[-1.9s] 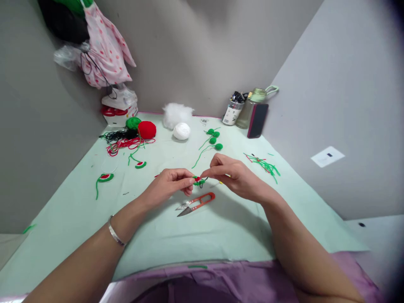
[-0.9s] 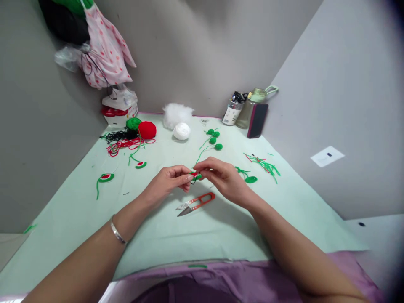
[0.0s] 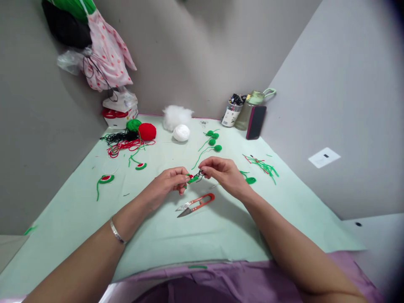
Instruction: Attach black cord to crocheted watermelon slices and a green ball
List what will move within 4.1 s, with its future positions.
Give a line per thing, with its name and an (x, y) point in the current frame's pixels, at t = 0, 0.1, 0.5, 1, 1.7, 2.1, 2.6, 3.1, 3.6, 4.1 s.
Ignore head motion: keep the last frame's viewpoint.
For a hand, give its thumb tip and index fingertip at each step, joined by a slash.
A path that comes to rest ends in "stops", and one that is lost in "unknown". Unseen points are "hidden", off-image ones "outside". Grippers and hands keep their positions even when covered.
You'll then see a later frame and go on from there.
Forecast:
crocheted watermelon slice: (193, 178) (193, 178) (195, 181) (190, 178) (193, 181) (194, 176) (190, 175) (191, 176) (190, 171) (183, 165)
black cord threaded on a needle: (200, 174) (199, 176) (195, 179) hidden hidden (194, 178) (190, 198) (193, 183) (196, 180) (191, 179)
left hand: (190, 178)/(187, 184) (190, 178)/(188, 183) (194, 181)/(191, 185) (192, 178)/(189, 184) (195, 180)/(193, 186) (193, 179)/(187, 183) (190, 174)/(187, 179) (191, 176)/(189, 180) (188, 172)/(186, 176) (181, 165)/(181, 168)
right hand: (203, 169)/(201, 169) (200, 173)/(199, 174) (198, 175)/(195, 177) (198, 179)/(194, 182) (200, 183)/(198, 185) (192, 195)/(184, 197) (185, 242)/(187, 250) (196, 174)/(197, 178) (202, 171)/(200, 169) (199, 201)/(195, 204)

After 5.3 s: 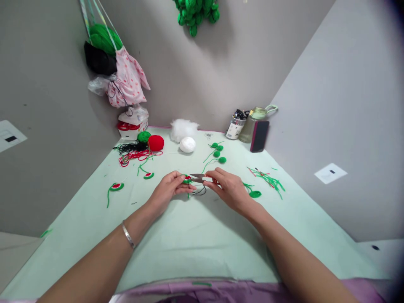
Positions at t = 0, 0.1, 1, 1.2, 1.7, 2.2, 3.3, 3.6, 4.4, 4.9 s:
crocheted watermelon slice: (187, 179) (187, 179) (187, 180) (187, 180) (187, 179) (188, 180) (187, 180) (187, 181) (187, 182) (175, 177)
orange-handled thread snips: (203, 178) (203, 179) (201, 182) (201, 182) (200, 208) (201, 214) (203, 182) (201, 183) (203, 215) (203, 215)
left hand: (188, 174)/(185, 181) (188, 174)/(184, 181) (188, 176)/(185, 181) (188, 175)/(185, 181) (187, 175)/(184, 181) (188, 176)/(186, 182) (188, 175)/(184, 182) (189, 176)/(185, 183) (188, 176)/(187, 181) (174, 169)/(174, 168)
right hand: (205, 182)/(205, 178) (205, 182)/(205, 179) (203, 184)/(205, 183) (203, 184)/(206, 185) (200, 201)/(202, 206) (203, 196)/(201, 196) (206, 185)/(204, 183) (204, 186)/(202, 185) (202, 186)/(201, 190) (206, 180)/(204, 181)

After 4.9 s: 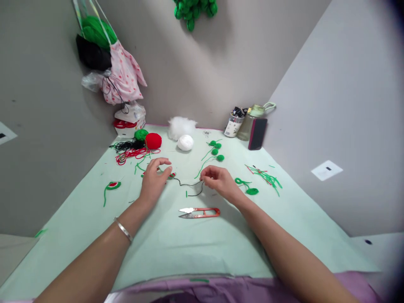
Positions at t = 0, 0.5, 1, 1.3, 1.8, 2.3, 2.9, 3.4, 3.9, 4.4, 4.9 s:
crocheted watermelon slice: (143, 175) (143, 175) (144, 174) (145, 173) (178, 170) (187, 177) (190, 181) (190, 180) (192, 183) (192, 187) (201, 199)
black cord threaded on a needle: (193, 184) (202, 178) (211, 176) (213, 177) (208, 183) (204, 191) (204, 193) (202, 192) (198, 196) (197, 196) (204, 197)
left hand: (172, 167)/(171, 166) (194, 184)/(195, 188) (171, 170)/(173, 168) (149, 171)/(148, 168) (179, 169)/(176, 168) (186, 175)/(188, 175) (190, 180)/(189, 179) (190, 179)/(190, 178) (193, 181)/(191, 180) (196, 187)/(192, 186) (204, 199)/(196, 197)
right hand: (203, 178)/(201, 179) (213, 165)/(214, 165) (226, 157)/(228, 158) (223, 159)/(225, 161) (209, 172)/(209, 174) (206, 182)/(202, 185) (203, 183)/(200, 188) (200, 184)/(195, 183) (194, 185)/(195, 184) (196, 187)/(195, 188) (200, 176)/(201, 181)

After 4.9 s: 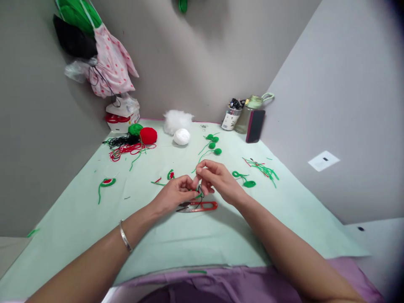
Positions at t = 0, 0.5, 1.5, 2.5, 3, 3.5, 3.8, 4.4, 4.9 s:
crocheted watermelon slice: (198, 193) (196, 194) (193, 185) (185, 176) (185, 180) (183, 177) (183, 174) (186, 179) (188, 177)
black cord threaded on a needle: (201, 191) (212, 176) (209, 169) (192, 180) (193, 182) (202, 197) (200, 195) (194, 199) (193, 196)
left hand: (200, 193)/(192, 191) (200, 191)/(192, 190) (194, 184)/(191, 181) (188, 178)/(185, 176) (187, 183)/(188, 180) (183, 179)/(186, 179) (180, 178)/(185, 175) (183, 181)/(188, 179) (184, 180)/(190, 178)
right hand: (196, 170)/(198, 175) (228, 145)/(230, 151) (224, 150)/(226, 151) (201, 183)/(198, 187) (202, 186)/(200, 192) (193, 180)/(193, 185) (194, 179)/(188, 178) (190, 178)/(191, 182) (193, 176)/(195, 183)

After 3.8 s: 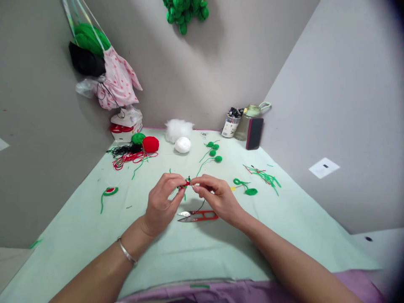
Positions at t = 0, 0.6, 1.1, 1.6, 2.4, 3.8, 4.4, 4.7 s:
crocheted watermelon slice: (185, 183) (187, 188) (190, 186) (195, 191) (198, 193) (195, 190) (192, 184) (189, 182)
black cord threaded on a needle: (201, 205) (196, 208) (195, 205) (199, 205) (205, 189) (211, 182) (199, 197) (200, 186)
left hand: (182, 187)/(187, 184) (185, 190)/(189, 188) (186, 189)/(191, 187) (196, 193)/(196, 191) (198, 194)/(196, 193) (195, 191)/(195, 189) (192, 186)/(191, 186) (189, 181)/(188, 185)
right hand: (195, 188)/(190, 187) (192, 187)/(193, 191) (195, 185)/(196, 192) (199, 185)/(200, 188) (209, 168)/(212, 174) (214, 166)/(215, 169) (199, 183)/(200, 189) (204, 177)/(203, 178)

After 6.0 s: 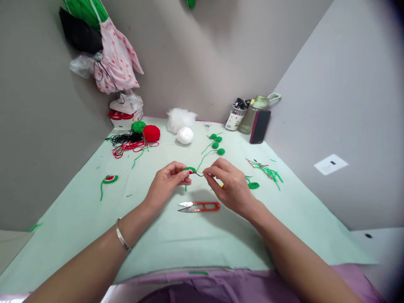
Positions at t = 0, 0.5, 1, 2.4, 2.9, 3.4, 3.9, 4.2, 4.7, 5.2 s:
crocheted watermelon slice: (190, 171) (191, 171) (194, 173) (192, 176) (193, 181) (201, 192) (196, 183) (192, 175) stops
black cord threaded on a needle: (200, 175) (201, 176) (203, 176) (198, 182) (200, 188) (210, 189) (217, 165) (203, 174) (201, 189) (200, 189)
left hand: (191, 171)/(189, 173) (191, 172)/(192, 171) (192, 174)/(195, 173) (194, 176)/(193, 175) (199, 183)/(197, 182) (205, 194)/(201, 194) (200, 183)/(198, 182) (193, 176)/(192, 174) (192, 174)/(189, 173) (195, 178)/(189, 176)
right hand: (209, 173)/(204, 178) (210, 174)/(203, 178) (207, 172)/(204, 176) (201, 178)/(199, 179) (200, 179)/(198, 183) (214, 160)/(218, 167) (236, 148)/(237, 149) (211, 170)/(210, 174) (203, 182)/(202, 187) (202, 182)/(202, 188)

